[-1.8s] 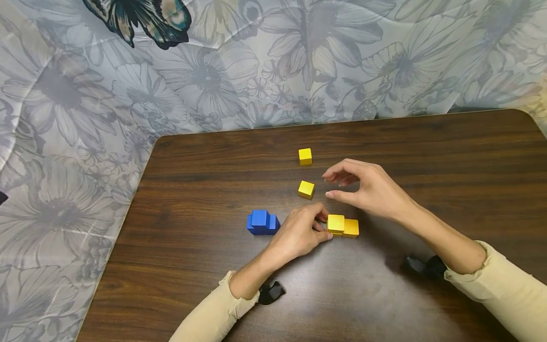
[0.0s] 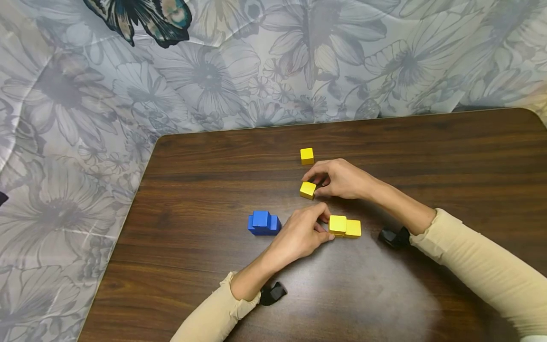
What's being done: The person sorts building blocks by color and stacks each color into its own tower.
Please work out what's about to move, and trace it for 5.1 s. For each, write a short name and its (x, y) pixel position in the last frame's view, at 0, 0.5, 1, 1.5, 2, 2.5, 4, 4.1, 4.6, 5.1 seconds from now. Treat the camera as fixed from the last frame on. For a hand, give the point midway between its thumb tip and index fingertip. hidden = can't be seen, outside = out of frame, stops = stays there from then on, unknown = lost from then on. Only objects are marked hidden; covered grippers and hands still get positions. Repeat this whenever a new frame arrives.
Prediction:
yellow cube block: (308, 190) (306, 191) (312, 184) (329, 182) (347, 186) (356, 206) (355, 225) stops
right hand: (317, 188) (317, 189) (324, 184) (342, 183) (363, 188) (372, 209) (370, 228) (370, 228) (367, 229) (368, 213)

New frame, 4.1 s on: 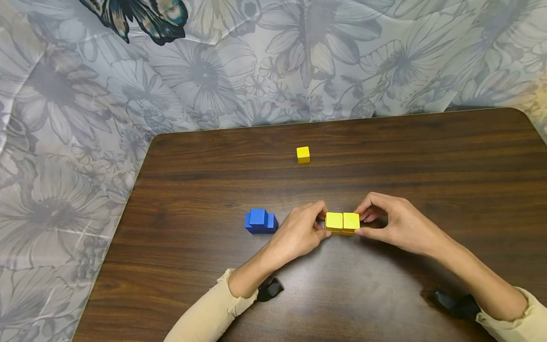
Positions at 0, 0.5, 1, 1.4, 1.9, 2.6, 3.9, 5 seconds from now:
yellow cube block: (303, 155) (303, 155) (303, 155) (303, 155) (303, 155) (303, 155) (302, 155) (323, 167)
right hand: (365, 226) (363, 227) (364, 211) (356, 186) (338, 161) (323, 145) (313, 154) (335, 166)

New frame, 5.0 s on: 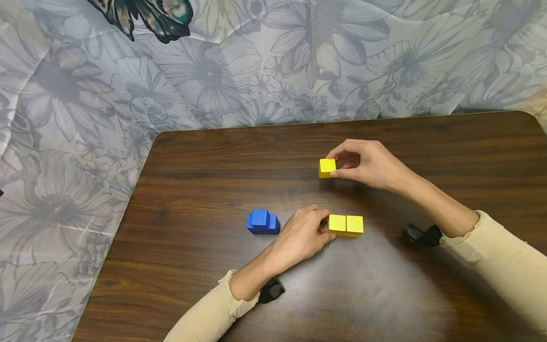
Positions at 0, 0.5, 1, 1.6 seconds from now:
yellow cube block: (327, 168) (342, 174) (347, 192) (350, 212)
right hand: (339, 168) (354, 175) (360, 194) (363, 214)

